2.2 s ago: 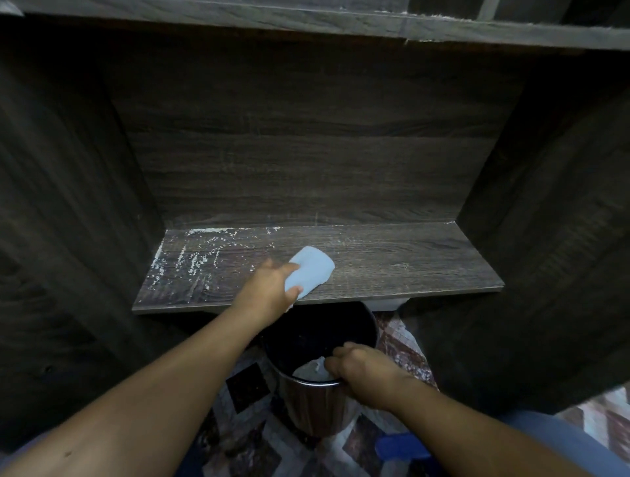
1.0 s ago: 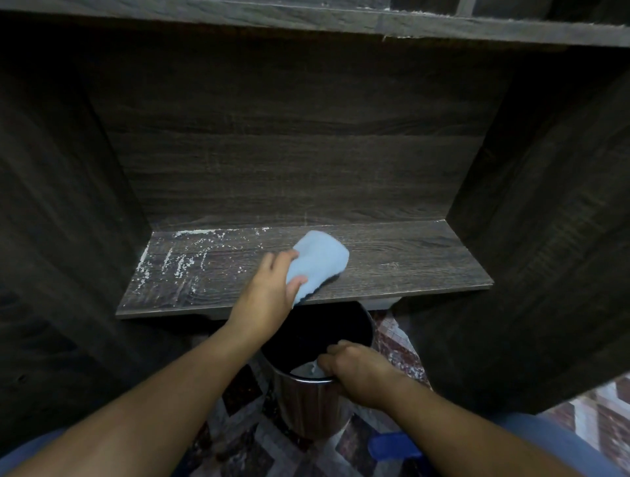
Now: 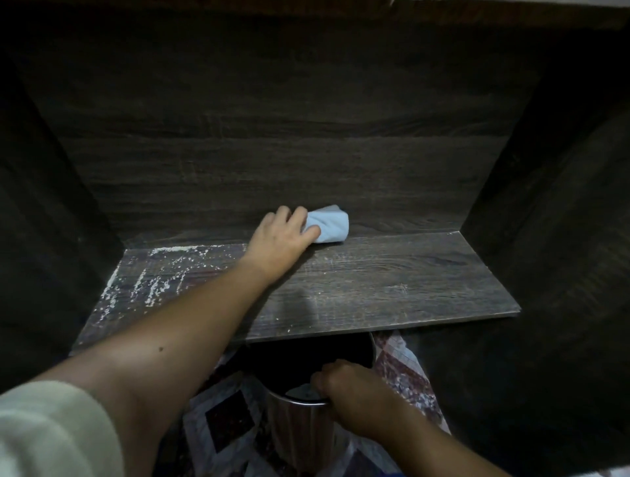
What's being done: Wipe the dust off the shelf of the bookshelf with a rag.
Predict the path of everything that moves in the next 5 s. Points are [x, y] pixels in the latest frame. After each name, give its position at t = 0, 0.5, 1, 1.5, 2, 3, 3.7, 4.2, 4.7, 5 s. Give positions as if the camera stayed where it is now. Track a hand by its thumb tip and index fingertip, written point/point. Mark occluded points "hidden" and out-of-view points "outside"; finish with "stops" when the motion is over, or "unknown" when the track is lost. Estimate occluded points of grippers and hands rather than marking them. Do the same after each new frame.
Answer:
light blue rag: [324, 225] [331, 239] [321, 262] [305, 303] [294, 350] [289, 308] [177, 278] [239, 291] [237, 286] [250, 295]
steel trash bin with black interior: [306, 395] [314, 389] [317, 392] [317, 405] [300, 432] [279, 409] [253, 401] [255, 403] [258, 405] [276, 401]
left hand: [291, 242]/[299, 237] [307, 249]/[325, 226] [291, 271]/[318, 246] [270, 319]/[301, 285] [251, 359]/[289, 327] [264, 324]/[272, 295] [165, 306]/[156, 283] [231, 316]/[222, 289] [214, 307]/[215, 275] [228, 310]/[232, 282]
right hand: [333, 388]/[320, 379] [335, 382]/[321, 371] [337, 385]/[327, 377] [345, 408]/[330, 395] [331, 430]/[320, 419] [300, 402]/[284, 392] [280, 448]/[257, 425] [281, 438]/[259, 420] [281, 441]/[258, 415] [301, 432]/[281, 417]

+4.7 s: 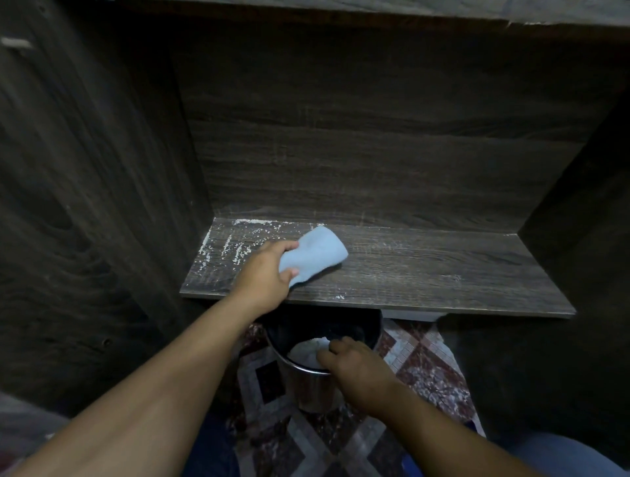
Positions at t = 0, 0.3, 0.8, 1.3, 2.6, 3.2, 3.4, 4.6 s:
light blue rag: [313, 255] [322, 265] [342, 303] [347, 286] [312, 224] [321, 268] [322, 281] [297, 275]
steel trash bin with black interior: [319, 358] [334, 358] [338, 372] [342, 364] [314, 340] [318, 349] [315, 358] [308, 368]
left hand: [294, 269]/[296, 244] [303, 274]/[307, 251] [319, 302]/[335, 290] [328, 294]/[336, 278] [286, 229]/[306, 214] [292, 279]/[317, 257] [293, 289]/[319, 267] [270, 285]/[283, 264]
right hand: [336, 391]/[320, 365] [354, 387]/[340, 370] [364, 412]/[346, 386] [365, 407]/[348, 377] [336, 358]/[328, 338] [340, 363]/[328, 351] [340, 380]/[326, 362] [325, 365]/[314, 355]

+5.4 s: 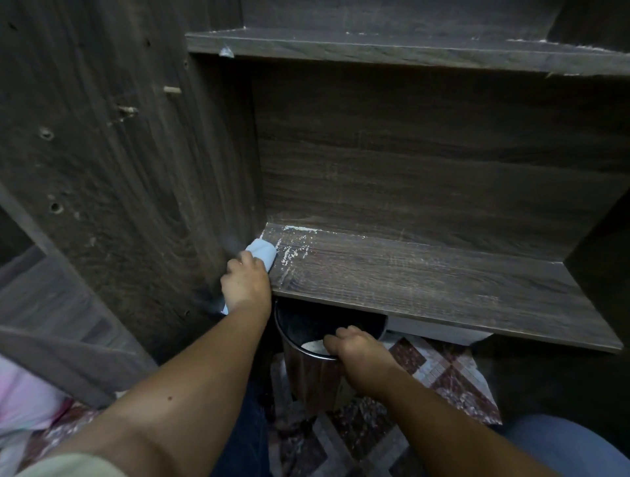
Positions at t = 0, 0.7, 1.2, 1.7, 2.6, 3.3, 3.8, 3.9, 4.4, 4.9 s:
light blue rag: [258, 255] [284, 264] [325, 280] [343, 276] [319, 241] [307, 247] [333, 275] [336, 281] [340, 278] [352, 299]
steel trash bin with black interior: [322, 351] [330, 361] [338, 365] [345, 362] [337, 356] [339, 356] stops
left hand: [253, 275]/[250, 259] [277, 293]/[275, 276] [305, 292]/[319, 272] [318, 281]/[337, 266] [295, 249]/[312, 232] [286, 256]/[301, 239] [307, 274]/[329, 265] [311, 278]/[332, 271] [317, 277]/[335, 265] [329, 293]/[351, 288]
right hand: [335, 351]/[328, 344] [346, 362]/[336, 354] [358, 372]/[346, 365] [362, 389]/[353, 371] [362, 391]/[348, 361] [364, 387]/[349, 360] [364, 392]/[351, 363] [364, 394]/[350, 363] [361, 398]/[347, 363] [361, 392]/[349, 360]

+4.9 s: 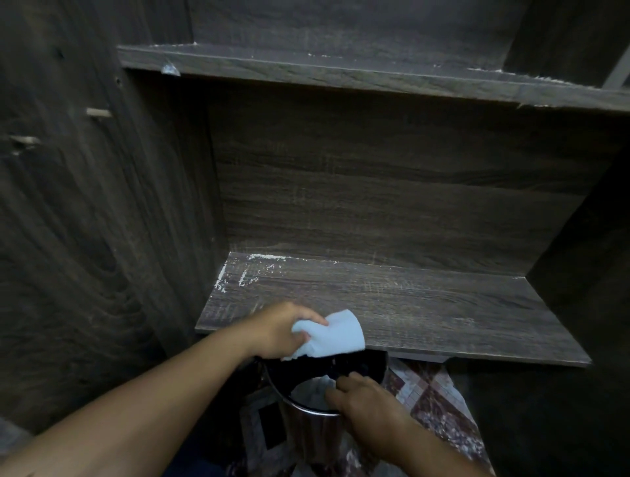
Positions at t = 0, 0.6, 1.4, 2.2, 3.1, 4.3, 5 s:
light blue rag: [329, 335] [262, 255] [297, 306] [313, 319] [337, 334] [292, 252] [306, 281]
steel trash bin with black interior: [321, 404] [306, 388] [310, 395] [311, 399] [332, 409] [315, 377] [313, 390]
left hand: [303, 331]/[326, 322] [237, 268]/[250, 245] [268, 309]/[290, 300] [292, 330]/[309, 308] [313, 333]/[332, 319] [271, 252]/[282, 245] [283, 282]/[300, 272]
right hand: [344, 440]/[330, 406] [321, 402]/[314, 383] [325, 421]/[313, 394] [328, 418]/[318, 402] [346, 433]/[336, 411] [316, 356]/[305, 357] [321, 411]/[317, 383]

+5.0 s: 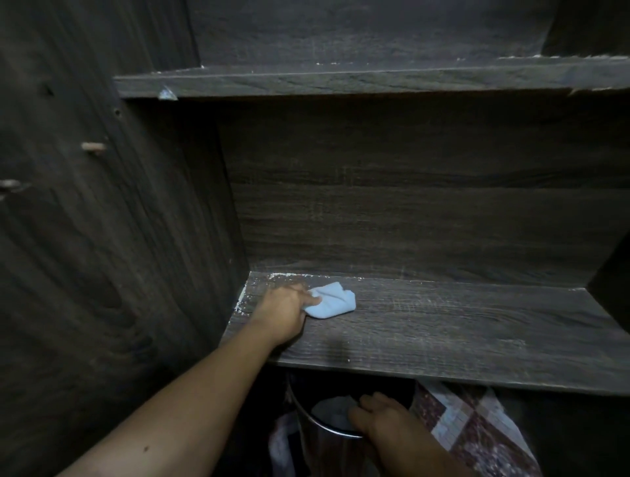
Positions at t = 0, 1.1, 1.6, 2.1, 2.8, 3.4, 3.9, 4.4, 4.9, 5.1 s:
light blue rag: [329, 301] [335, 310] [351, 349] [350, 320] [345, 334] [363, 331] [345, 322] [250, 265] [245, 289] [241, 292]
steel trash bin with black interior: [341, 426] [360, 443] [351, 455] [356, 469] [356, 471] [359, 467] [355, 458] [333, 442] [344, 436] [347, 437]
left hand: [304, 304]/[322, 292] [315, 330]/[323, 307] [316, 353]/[340, 341] [315, 337]/[334, 315] [322, 345]/[336, 325] [340, 350]/[349, 326] [322, 335]/[329, 313] [247, 301]/[253, 269] [253, 302]/[241, 279] [252, 313]/[242, 301]
right hand: [351, 450]/[345, 418] [371, 443]/[358, 428] [365, 463]/[355, 447] [368, 473]/[355, 455] [371, 472]/[353, 451] [371, 468]/[359, 450] [362, 459]/[354, 443] [341, 442]/[332, 428] [354, 439]/[343, 423] [360, 442]/[344, 423]

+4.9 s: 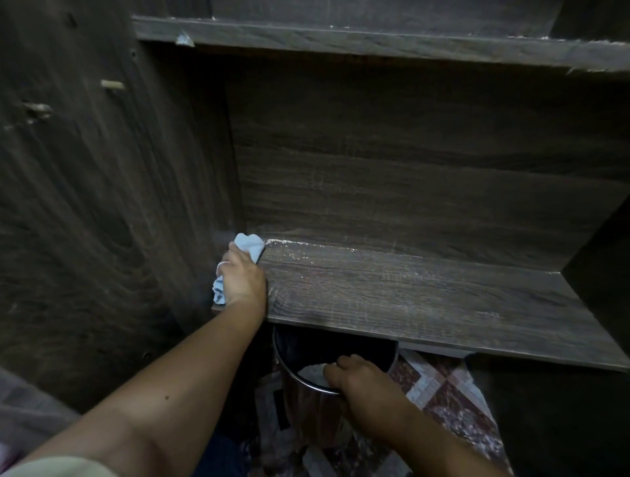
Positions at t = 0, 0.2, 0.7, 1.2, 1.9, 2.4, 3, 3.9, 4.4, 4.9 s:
light blue rag: [243, 251] [239, 254] [250, 246] [291, 258] [251, 234] [276, 253] [329, 256] [356, 324] [355, 288] [359, 248]
steel trash bin with black interior: [328, 385] [331, 386] [336, 387] [334, 389] [346, 386] [349, 389] [353, 392] [361, 408] [358, 402] [357, 389]
left hand: [250, 263]/[240, 241] [249, 274]/[239, 262] [249, 265]/[246, 255] [280, 286]/[285, 267] [255, 251]/[252, 241] [279, 275]/[275, 266] [302, 272]/[316, 255] [327, 326]/[347, 319] [331, 293]/[349, 278] [339, 251]/[351, 242]
right hand: [337, 387]/[328, 374] [342, 390]/[329, 374] [344, 396]/[335, 379] [342, 397]/[329, 382] [346, 402]/[338, 384] [349, 397]/[342, 380] [364, 395]/[352, 381] [366, 411]/[360, 393] [361, 407]/[360, 392] [365, 386]/[360, 371]

